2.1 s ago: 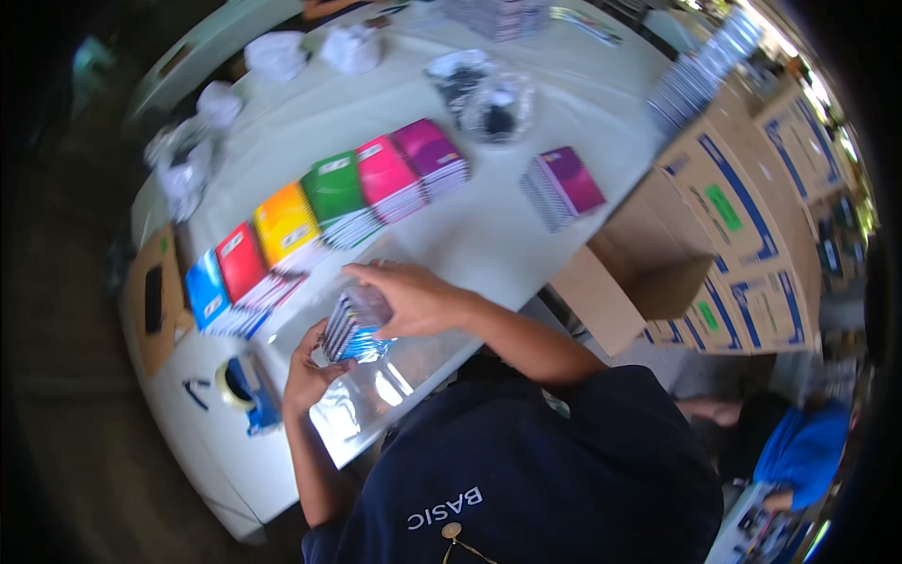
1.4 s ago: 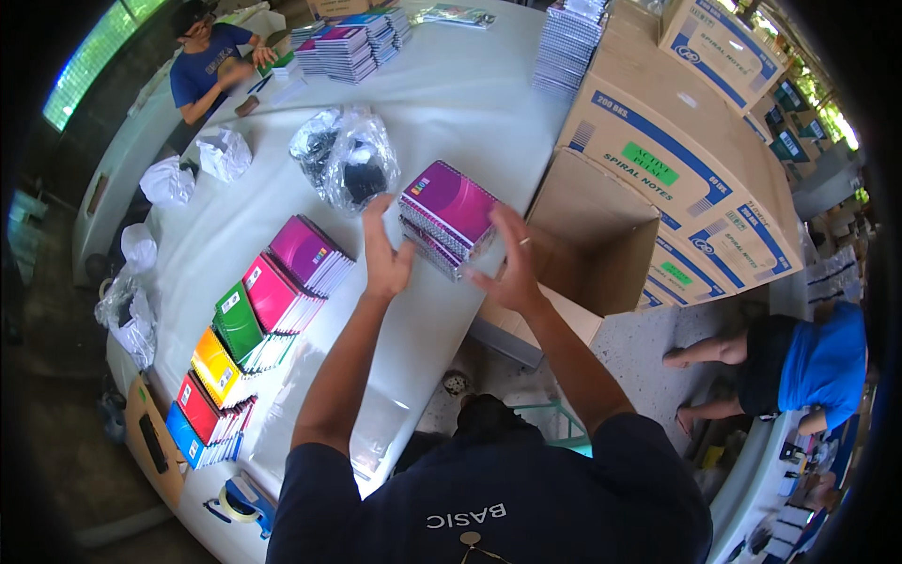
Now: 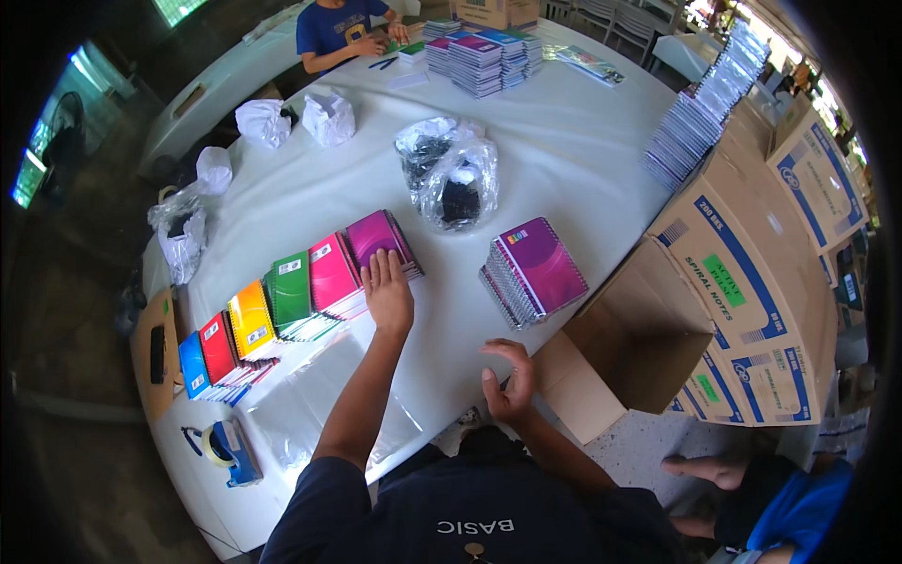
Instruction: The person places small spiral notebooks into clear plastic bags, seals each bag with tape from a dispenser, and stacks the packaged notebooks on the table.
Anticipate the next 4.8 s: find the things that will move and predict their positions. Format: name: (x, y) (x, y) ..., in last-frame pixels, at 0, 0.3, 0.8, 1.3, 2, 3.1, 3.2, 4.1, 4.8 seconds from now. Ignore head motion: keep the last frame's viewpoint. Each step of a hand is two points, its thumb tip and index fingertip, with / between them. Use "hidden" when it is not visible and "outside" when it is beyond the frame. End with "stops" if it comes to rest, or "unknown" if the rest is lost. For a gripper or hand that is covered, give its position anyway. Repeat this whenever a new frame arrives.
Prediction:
stack of assorted spiral notebooks: hidden hidden hidden (431, 335) (436, 362) (442, 346) (439, 350) (421, 362) (402, 388)
left hand: (396, 276)/(389, 250) (400, 260)/(391, 247) (405, 253)/(396, 254) (410, 326)/(416, 320) (351, 294)/(333, 265) (419, 379)/(427, 371) (363, 326)/(366, 305) (330, 329)/(330, 311) (335, 385)/(336, 373)
right hand: (487, 370)/(497, 348) (463, 351)/(462, 331) (453, 350)/(448, 332) (438, 337)/(451, 287) (450, 347)/(430, 345) (452, 330)/(432, 321) (446, 335)/(431, 323) (431, 339)/(414, 334) (415, 342)/(384, 361)

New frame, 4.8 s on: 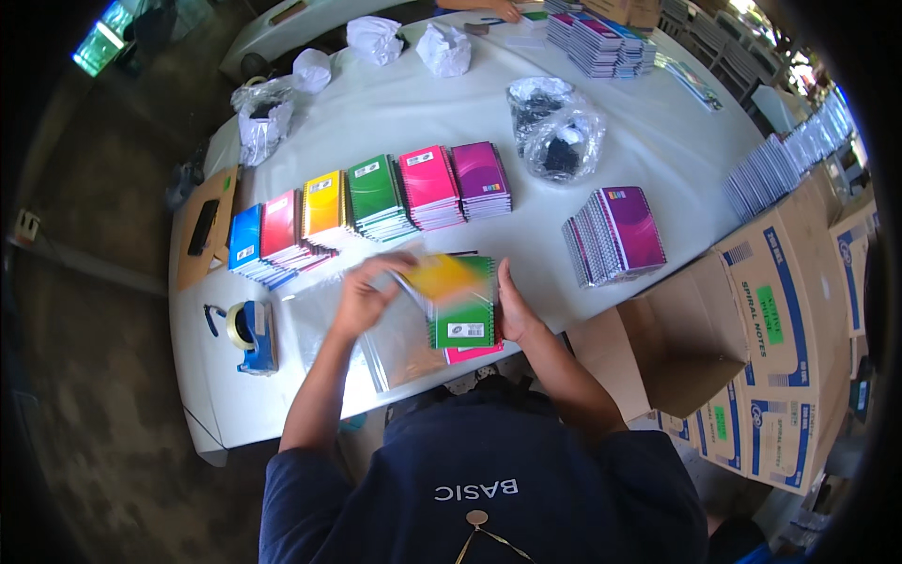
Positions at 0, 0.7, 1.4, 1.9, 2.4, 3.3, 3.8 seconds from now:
stack of assorted spiral notebooks: (464, 307) (396, 331) (391, 321) (381, 331) (379, 321) (369, 329) (381, 324)
left hand: (401, 283)/(408, 269) (406, 346)/(386, 320) (276, 240)/(276, 230) (277, 259)/(269, 230) (304, 250)/(283, 215) (344, 338)/(329, 298) (388, 348)/(369, 315)
right hand: (493, 264)/(453, 277) (392, 353)/(399, 313) (392, 318)/(388, 307) (385, 324)/(375, 324) (383, 316)/(378, 309) (375, 340)/(377, 304) (375, 353)/(386, 309)

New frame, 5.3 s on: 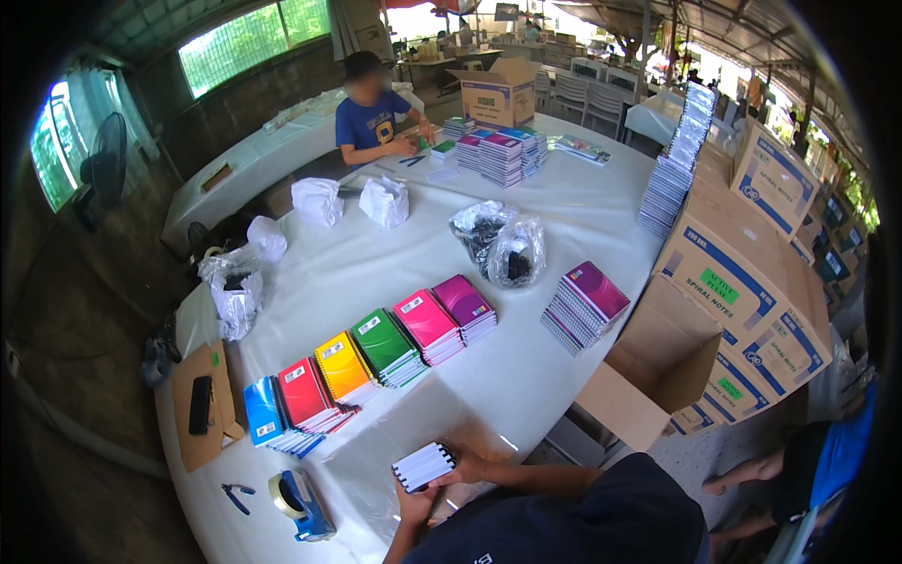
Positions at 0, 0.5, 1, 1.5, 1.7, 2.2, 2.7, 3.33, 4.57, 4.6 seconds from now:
left hand: (436, 481)/(425, 466) (437, 480)/(422, 465) (437, 481)/(422, 466) (436, 480)/(419, 465) (436, 480)/(418, 465) (437, 481)/(419, 466) (437, 481)/(421, 467) (435, 480)/(415, 456) (423, 479)/(386, 454) (417, 476)/(370, 450)

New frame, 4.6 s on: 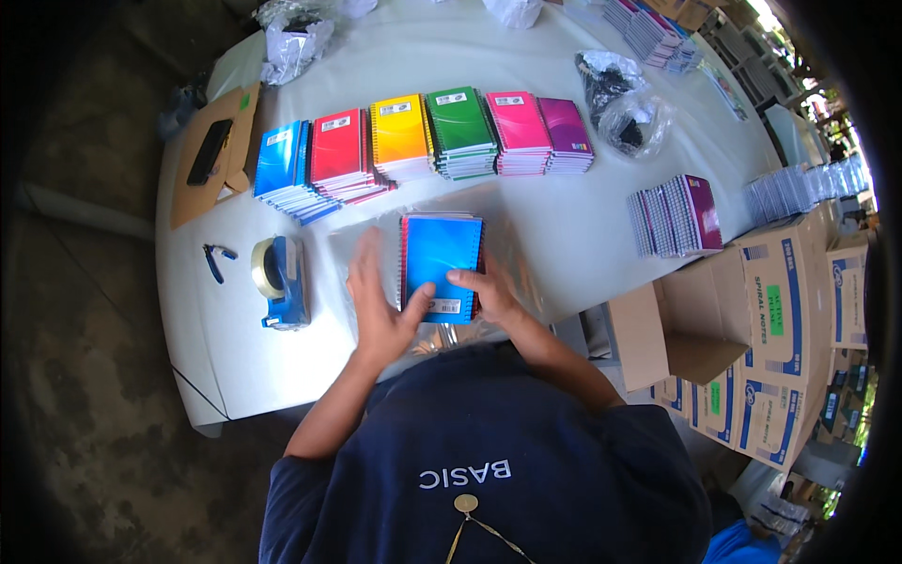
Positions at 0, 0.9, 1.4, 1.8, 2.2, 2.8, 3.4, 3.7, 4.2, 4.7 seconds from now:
stack of assorted spiral notebooks: (441, 268) (424, 264) stops
clear plastic wrapper: (430, 275) (430, 275) (430, 275) (430, 275) (430, 275) (430, 275) (431, 279) (425, 283) (402, 289) (404, 288)
left hand: (437, 292)/(398, 238) (438, 302)/(405, 264) (426, 273)/(414, 288) (428, 275)/(396, 289) (401, 258)/(384, 238) (372, 293)/(350, 279) (379, 277)/(358, 269) (369, 278)/(365, 274) (367, 277)/(375, 270) (392, 288)/(387, 297)
right hand: (451, 274)/(445, 238) (434, 296)/(449, 253) (426, 263)/(446, 279) (426, 263)/(463, 280) (438, 261)/(455, 226) (506, 266)/(511, 244) (510, 251)/(508, 240) (498, 258)/(501, 232) (495, 236)/(496, 243) (460, 272)/(475, 279)

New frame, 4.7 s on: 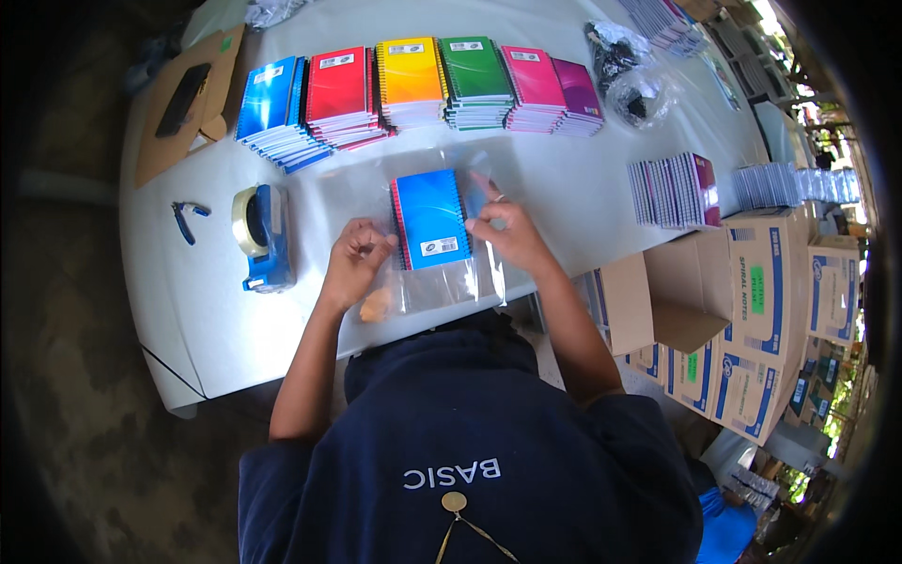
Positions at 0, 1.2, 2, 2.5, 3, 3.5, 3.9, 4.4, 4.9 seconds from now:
left hand: (392, 242)/(386, 251) (423, 217)/(399, 184) (414, 225)/(406, 183) (443, 295)/(445, 265) (308, 290)/(300, 280) (251, 269)/(259, 270) (207, 286)/(213, 283) (413, 221)/(366, 228) (407, 200)/(379, 188)
right hand: (468, 225)/(482, 234) (422, 238)/(424, 232) (425, 240)/(432, 240) (429, 241)/(432, 249) (440, 243)/(428, 242) (428, 244)/(408, 185) (431, 248)/(413, 185) (424, 247)/(417, 159) (441, 196)/(460, 172)

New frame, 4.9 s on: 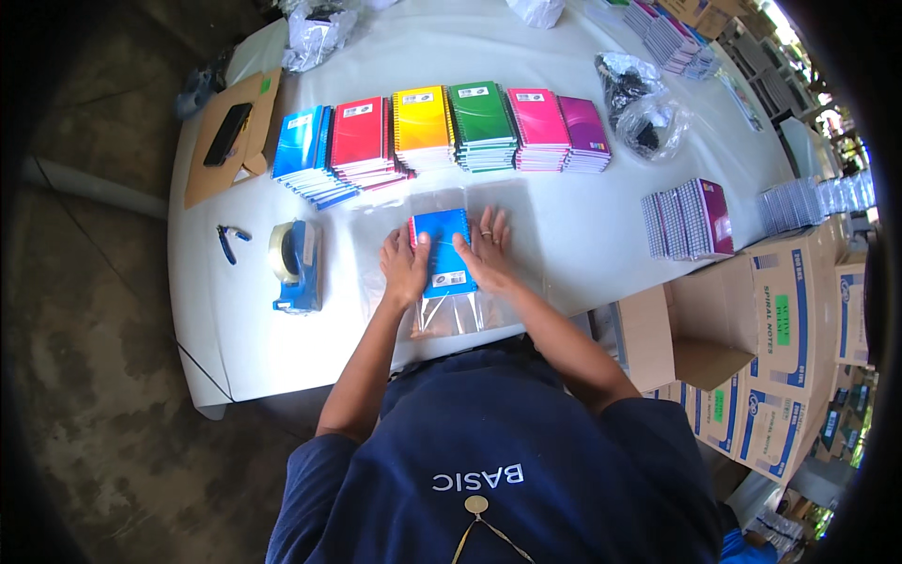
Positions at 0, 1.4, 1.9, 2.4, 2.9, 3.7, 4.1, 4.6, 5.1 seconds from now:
stack of assorted spiral notebooks: (443, 252) (435, 235) (432, 234) (426, 240) (429, 238) (429, 236) (429, 244) (395, 235) (407, 249)
clear plastic wrapper: (444, 265) (435, 244) (431, 244) (426, 250) (430, 250) (430, 247) (430, 253) (382, 237) (407, 249)
left hand: (424, 237)/(402, 225) (432, 217)/(406, 180) (381, 269)/(378, 249) (294, 289)/(302, 300) (263, 307)/(263, 308) (408, 240)/(428, 265) (432, 264)/(430, 292) (404, 282)/(402, 263) (333, 229)/(341, 195)
right hand: (455, 235)/(476, 211) (440, 270)/(427, 243) (445, 258)/(451, 222) (449, 256)/(448, 223) (449, 255)/(446, 223) (449, 260)/(442, 227) (452, 265)/(430, 239) (436, 240)/(435, 167) (454, 209)/(441, 171)

